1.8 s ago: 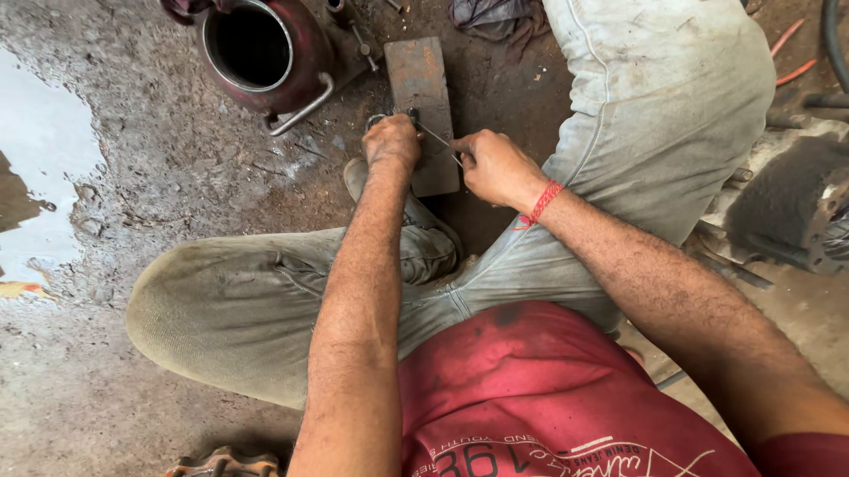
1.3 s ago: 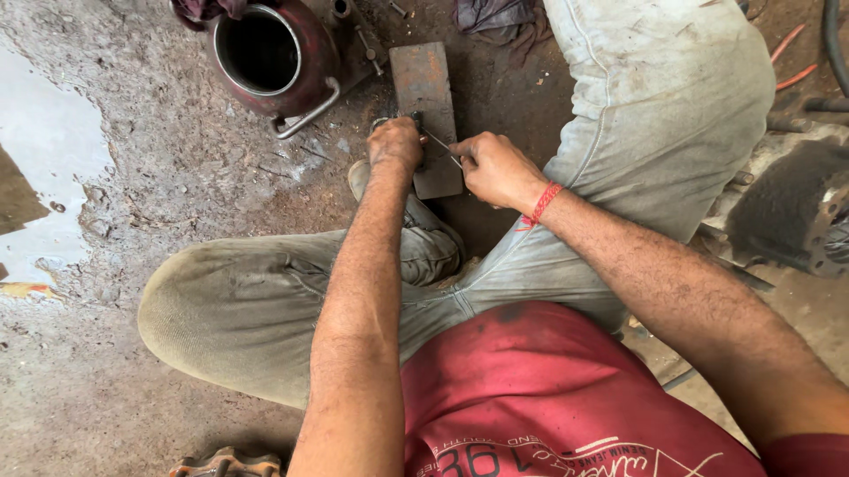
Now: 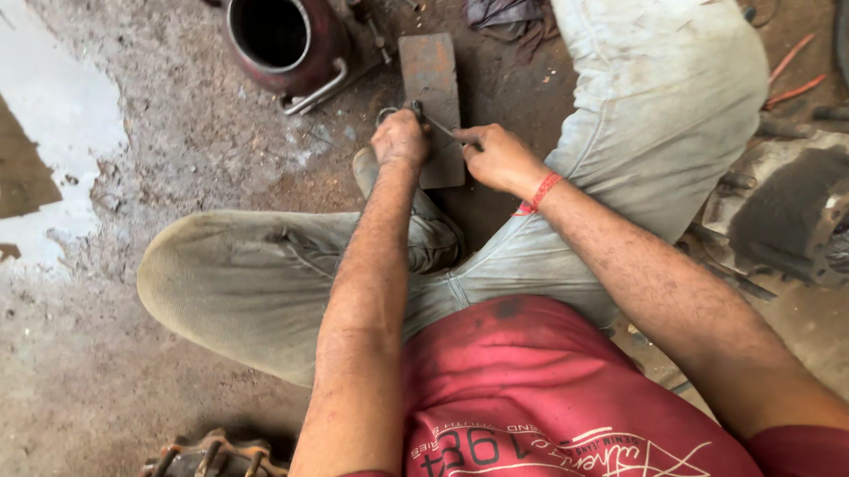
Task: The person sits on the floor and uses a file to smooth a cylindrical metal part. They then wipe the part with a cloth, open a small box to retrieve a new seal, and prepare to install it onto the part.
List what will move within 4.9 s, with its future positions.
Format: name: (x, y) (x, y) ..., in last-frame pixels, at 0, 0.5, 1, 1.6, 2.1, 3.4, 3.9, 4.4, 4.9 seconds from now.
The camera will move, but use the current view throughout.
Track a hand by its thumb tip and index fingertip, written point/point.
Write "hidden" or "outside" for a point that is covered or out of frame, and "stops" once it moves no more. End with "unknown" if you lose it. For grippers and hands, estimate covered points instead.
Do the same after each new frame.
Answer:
small cylindrical metal plunger: (417, 111) (416, 104) (418, 103) (421, 102) (422, 98) (428, 92) (428, 89) (423, 85) (429, 81)
thin metal file with loop handle: (452, 135) (446, 130) (447, 124) (447, 127) (450, 125) (441, 126) (452, 113) (436, 116) (432, 109)
left hand: (428, 130)/(410, 124) (413, 130)/(406, 124) (415, 120)/(404, 124) (414, 125)/(404, 116) (416, 118)/(406, 116) (423, 117)/(411, 114) (427, 114)/(411, 109) (425, 117)/(411, 109) (427, 110)/(416, 104)
right hand: (463, 147)/(452, 137) (466, 146)/(453, 130) (469, 144)/(455, 124) (465, 140)/(452, 124) (468, 132)/(453, 119) (467, 154)/(451, 122) (468, 119)/(453, 105) (469, 145)/(445, 117) (452, 128)/(462, 116)

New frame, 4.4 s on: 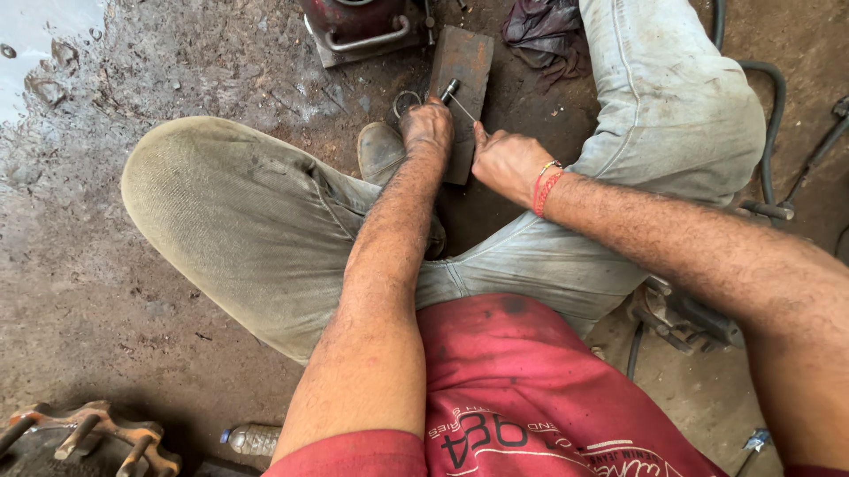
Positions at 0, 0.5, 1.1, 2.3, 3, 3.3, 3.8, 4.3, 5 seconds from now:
thin metal file with loop handle: (471, 117) (470, 109) (460, 100) hidden (471, 99) (476, 117) (476, 115) (475, 119) (484, 114)
left hand: (440, 122)/(429, 112) (440, 118)/(430, 111) (440, 125)/(434, 117) (443, 123)/(435, 116) (448, 114)/(442, 113) (453, 101)/(436, 112) (454, 100)/(435, 114) (453, 103)/(434, 114) (446, 117)/(437, 116)
right hand: (494, 151)/(478, 121) (485, 131)/(493, 125) (493, 111)/(493, 108) (462, 85)/(460, 75) (501, 117)/(480, 104) (504, 139)/(486, 121) (499, 138)/(483, 118) (496, 135)/(482, 120) (494, 120)/(478, 109)

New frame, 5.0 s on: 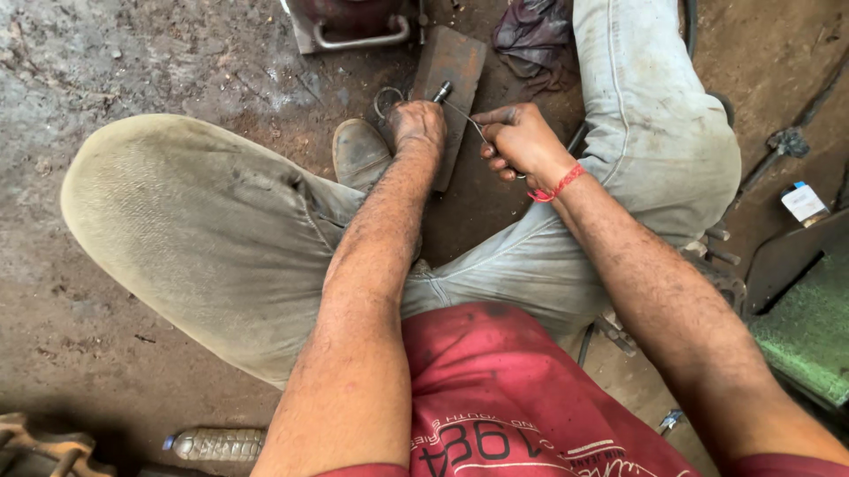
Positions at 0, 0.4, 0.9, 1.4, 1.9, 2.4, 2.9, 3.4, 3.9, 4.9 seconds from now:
thin metal file with loop handle: (475, 125) (474, 121) (471, 118) (469, 119) (467, 114) (476, 107) (473, 109) (461, 112) (463, 97) hidden
left hand: (430, 119)/(421, 116) (440, 99)/(419, 109) (442, 106)/(416, 115) (436, 113)/(419, 115) stops
right hand: (485, 133)/(468, 118) (492, 143)/(481, 123) (490, 146)/(476, 123) (493, 146)/(478, 128) (483, 126)/(470, 114) (495, 113)/(477, 102) (483, 115)/(470, 103) (475, 144)/(471, 115) (478, 120)/(491, 115) (469, 87)/(467, 77)

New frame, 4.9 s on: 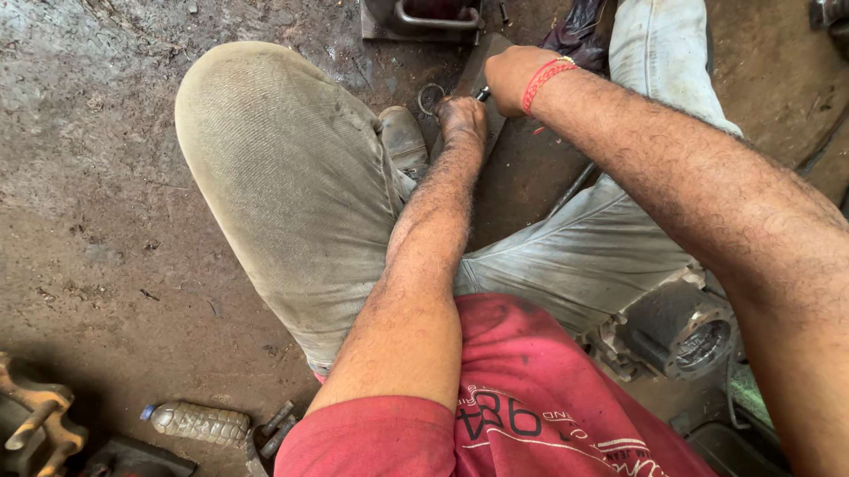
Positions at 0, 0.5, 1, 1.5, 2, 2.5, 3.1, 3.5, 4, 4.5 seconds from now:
thin metal file with loop handle: hidden hidden hidden hidden hidden (503, 107) (510, 110) (517, 117) (510, 130) (510, 132)
left hand: (468, 121)/(461, 117) (471, 116)/(466, 113) (470, 115)/(466, 112) (472, 112)/(469, 111) (469, 108)/(468, 108) (467, 107)/(464, 110) (466, 105)/(459, 108) (460, 104)/(455, 107) (464, 102)/(441, 112) (467, 102)/(444, 116)
right hand: (517, 98)/(515, 89) (514, 94)/(513, 83) (511, 92)/(510, 83) (517, 95)/(517, 86) (508, 105)/(506, 98) (522, 126)/(505, 114) (538, 145)/(516, 121) (530, 143)/(523, 122) (523, 144)/(507, 126) (520, 146)/(504, 128)

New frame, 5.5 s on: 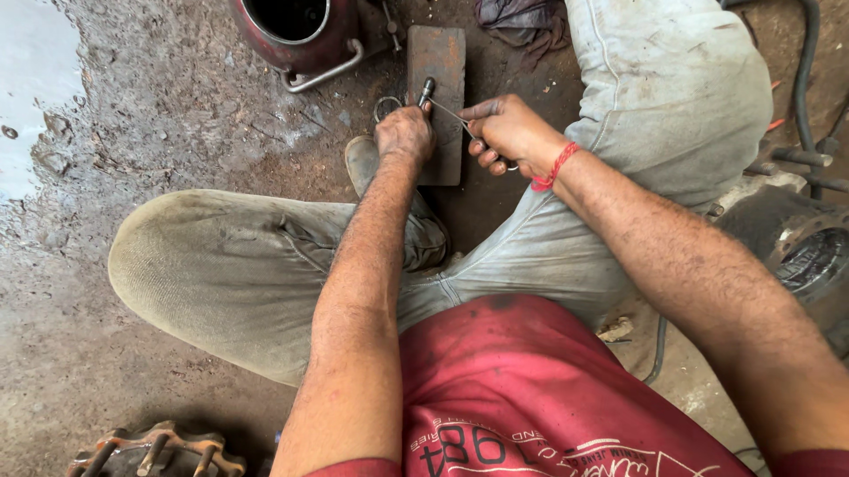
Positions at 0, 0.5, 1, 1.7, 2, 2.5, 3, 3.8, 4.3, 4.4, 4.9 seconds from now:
small cylindrical metal plunger: (424, 95) (425, 93) (424, 88) (426, 85) (426, 86) (421, 84) (425, 81) (417, 56) (407, 1) outside outside
thin metal file with loop handle: (463, 122) (461, 121) (458, 119) (462, 119) (463, 119) (460, 114) (456, 112) (446, 92) (440, 66) (443, 62) (431, 60)
left hand: (427, 109)/(413, 120) (426, 112)/(413, 116) (425, 94)/(411, 110) (425, 101)/(409, 109) (427, 97)/(410, 110) (421, 107)/(407, 110) (428, 94)/(413, 107) (417, 62)/(405, 64) (408, 6)/(431, 15) outside/(434, 9) outside
right hand: (473, 129)/(455, 116) (471, 127)/(456, 111) (466, 126)/(451, 109) (468, 127)/(453, 113) (469, 127)/(454, 114) (463, 116)/(452, 103) (462, 120)/(451, 104) (461, 119)/(447, 93) (459, 113)/(448, 69) (461, 111)/(449, 65) (452, 110)/(440, 59)

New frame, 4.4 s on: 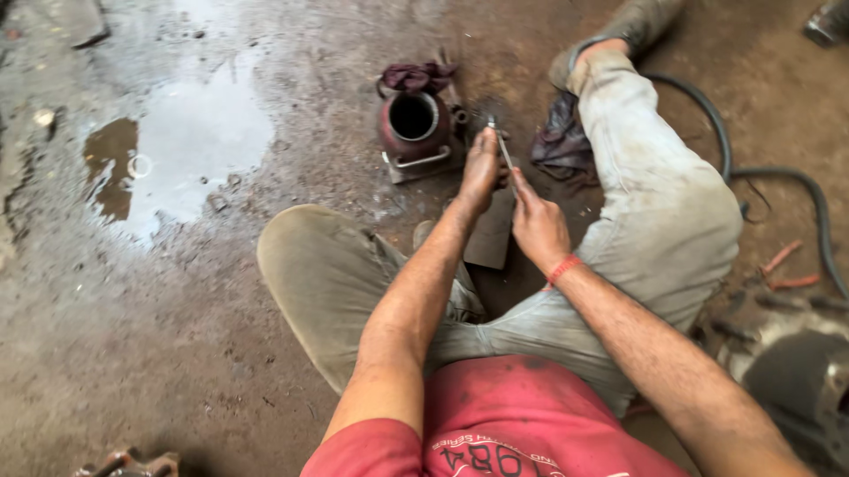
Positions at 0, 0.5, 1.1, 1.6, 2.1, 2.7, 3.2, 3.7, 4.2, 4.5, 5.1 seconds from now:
small cylindrical metal plunger: (491, 129) (490, 124) (495, 125) (490, 122) (492, 121) (503, 120) (517, 100) (495, 111) (493, 122) (500, 118) (503, 109)
thin metal file with loop handle: (509, 164) (503, 160) (510, 160) (506, 157) (510, 156) (518, 157) (534, 159) (522, 158) (517, 163) (521, 163) (533, 156)
left hand: (488, 131)/(503, 140) (489, 123)/(507, 132) (497, 129)/(507, 135) (493, 123)/(501, 130) (497, 126)/(505, 136) (510, 127)/(503, 121) (514, 114)/(525, 112) (499, 124)/(505, 129) (498, 135)/(484, 124) (503, 129)/(505, 131) (495, 115)/(488, 140)
right hand: (517, 197)/(513, 167) (512, 194)/(510, 160) (518, 188)/(513, 161) (515, 184)/(511, 155) (520, 186)/(515, 158) (526, 183)/(523, 157) (533, 172)/(523, 189) (524, 174)/(520, 197) (523, 174)/(518, 200) (531, 176)/(522, 202) (539, 173)/(523, 204)

